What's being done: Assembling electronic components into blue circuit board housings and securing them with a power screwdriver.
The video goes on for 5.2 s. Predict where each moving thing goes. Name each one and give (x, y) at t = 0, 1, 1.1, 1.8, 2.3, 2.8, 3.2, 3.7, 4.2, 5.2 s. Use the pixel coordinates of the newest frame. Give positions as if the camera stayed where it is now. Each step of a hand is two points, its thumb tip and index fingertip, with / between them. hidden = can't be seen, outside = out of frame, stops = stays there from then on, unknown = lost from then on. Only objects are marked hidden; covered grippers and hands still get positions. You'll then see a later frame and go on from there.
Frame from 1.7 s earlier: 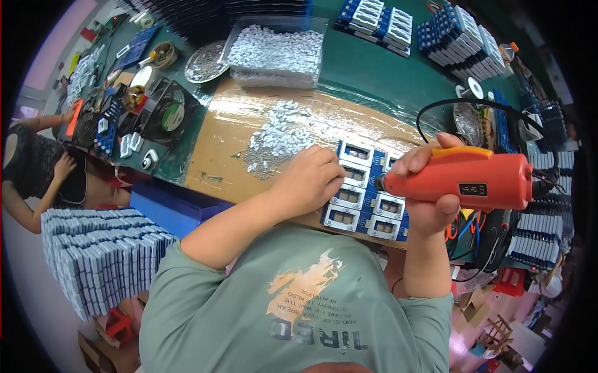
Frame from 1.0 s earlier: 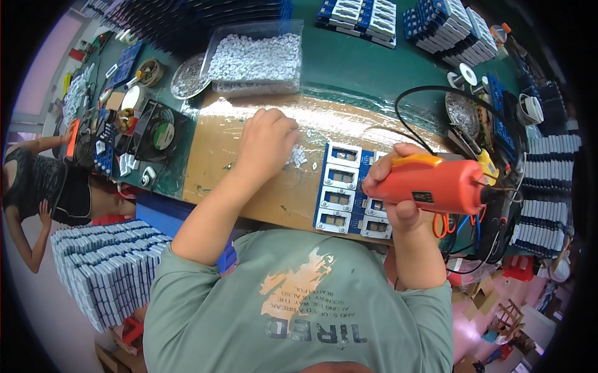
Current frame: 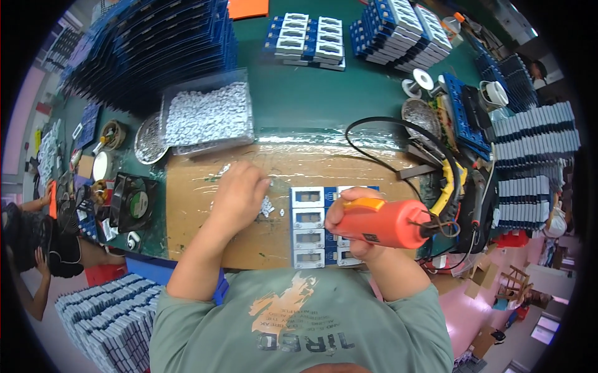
red electric screwdriver: (381, 223) (400, 212) (401, 212) (401, 207) (399, 206) (397, 209) (398, 210) (397, 210) (402, 204) (401, 201)
orange plastic tray: (248, 6) (243, 6) (243, 8) outside outside outside outside outside outside (275, 1)
left hand: (265, 183)/(261, 180) (242, 3)/(244, 8) (239, 3)/(242, 6) outside outside outside outside outside (249, 2)/outside outside
right hand: (341, 258)/(340, 193) (381, 247)/(374, 187) (383, 243)/(376, 186) (394, 237)/(374, 186) (383, 237)/(366, 182) (381, 240)/(365, 184) (380, 240)/(364, 183) (385, 242)/(366, 187) (388, 233)/(373, 185) (397, 229)/(373, 179)

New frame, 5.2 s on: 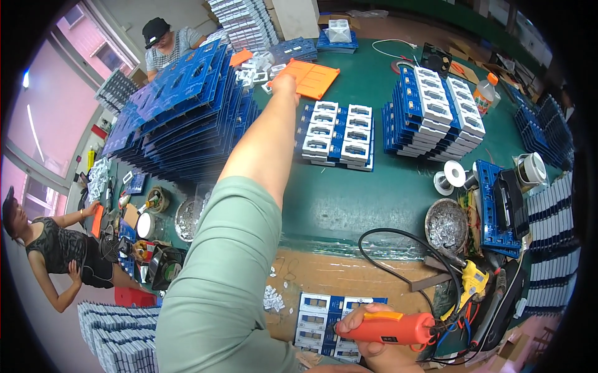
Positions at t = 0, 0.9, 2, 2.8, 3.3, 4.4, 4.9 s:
red electric screwdriver: (390, 328) (386, 330) (382, 337) (377, 346) (367, 355) (340, 362) (334, 357)
left hand: (296, 76)/(289, 73) (301, 79)/(268, 74) (284, 310)/(287, 302) (279, 304)/(280, 299) (268, 302)/(269, 299) (275, 310)/(273, 307) (266, 314)/(263, 312)
right hand: (375, 354)/(370, 302) (372, 355)/(367, 304) (359, 359)/(359, 314) (365, 368)/(369, 314) outside/(359, 323) (306, 366)/(315, 333) (302, 362)/(309, 326)

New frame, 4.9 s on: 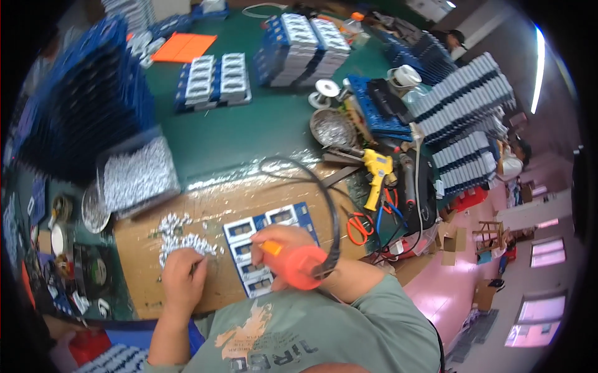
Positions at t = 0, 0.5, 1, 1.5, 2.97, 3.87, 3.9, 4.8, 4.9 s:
red electric screwdriver: (292, 262) (319, 249) (319, 252) (326, 246) (272, 229) (265, 216) (264, 217) (351, 215) (358, 219)
left hand: (204, 261)/(200, 259) (211, 253)/(211, 247) (219, 254)/(216, 249) (218, 254)/(217, 248) (217, 251)/(214, 249) (216, 242)/(215, 237) (215, 242)/(215, 237) (216, 252)/(209, 248) (220, 256)/(214, 251)
right hand: (265, 284)/(251, 240) (306, 282)/(277, 217) (295, 294)/(273, 227) (323, 277)/(289, 214) (260, 272)/(253, 216) (254, 252)/(255, 208) (253, 252)/(254, 207) (359, 230)/(328, 185) (369, 233)/(336, 185)

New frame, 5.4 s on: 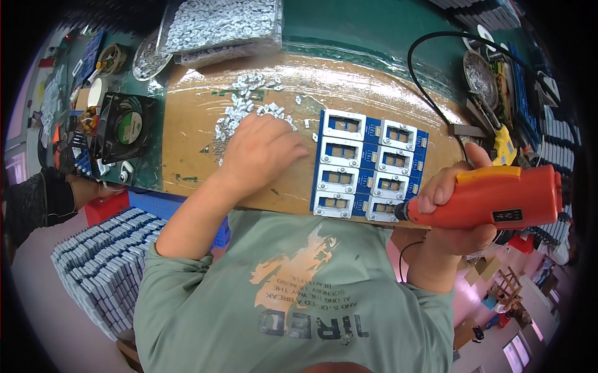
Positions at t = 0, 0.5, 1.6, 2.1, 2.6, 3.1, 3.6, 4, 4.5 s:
red electric screwdriver: (486, 198) (480, 195) (468, 145) (473, 162) (483, 167) (343, 99) (317, 76) (401, 27) (406, 39)
right hand: (496, 238)/(463, 135) (486, 241)/(441, 126) (485, 175)/(430, 94) (498, 259)/(447, 76) (444, 233)/(408, 73) (305, 172)/(347, 78) (292, 153)/(324, 68) (441, 51)/(372, 21) (418, 287)/(433, 258)

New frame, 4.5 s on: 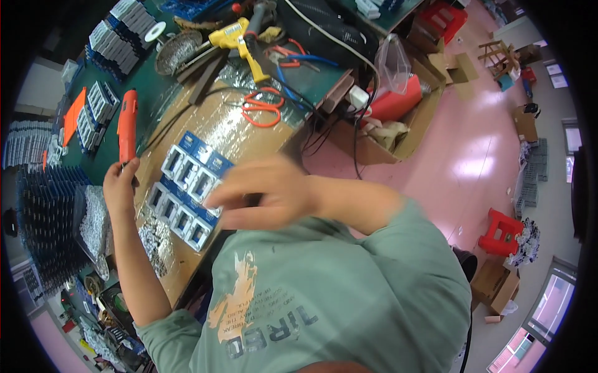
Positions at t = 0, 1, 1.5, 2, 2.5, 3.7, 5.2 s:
red electric screwdriver: (127, 129) (136, 123) (139, 119) (146, 136) (154, 79) (178, 81) (173, 81)
left hand: (132, 158)/(133, 165) (144, 162)/(133, 153) (153, 148)/(143, 152) (186, 188)/(177, 170) (149, 226)/(147, 225) (145, 221)/(146, 221) (153, 211)/(151, 209)
right hand: (229, 228)/(212, 198) (478, 34)/(467, 33) (433, 50)/(367, 22) (131, 142)/(139, 121) (129, 86)/(146, 50) (161, 94)/(172, 57) (160, 88)/(161, 72)

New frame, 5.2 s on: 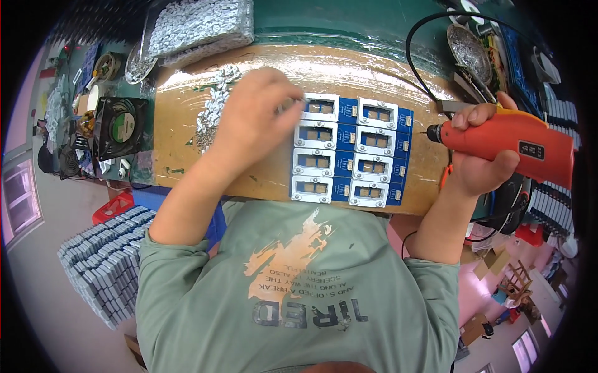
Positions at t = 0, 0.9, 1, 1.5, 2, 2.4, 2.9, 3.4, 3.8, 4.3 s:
red electric screwdriver: (506, 145) (445, 101) (436, 98) (427, 87) (400, 93) (410, 80) (500, 108) (494, 90) stops
left hand: (297, 104)/(295, 98) (335, 127)/(331, 119) (334, 127)/(330, 120) (332, 127)/(328, 121) (336, 130)/(330, 124) (336, 128)/(331, 122) (244, 77)/(243, 74) (254, 82)/(252, 80) (268, 92)/(266, 90) (270, 90)/(268, 85)
right hand: (517, 163)/(493, 90) (449, 173)/(363, 28) (438, 193)/(361, 31) (391, 151)/(350, 35) (357, 180)/(332, 48) (370, 144)/(344, 34) (504, 136)/(474, 44) (495, 102)/(471, 47) (491, 103)/(467, 46) (494, 100)/(471, 46)

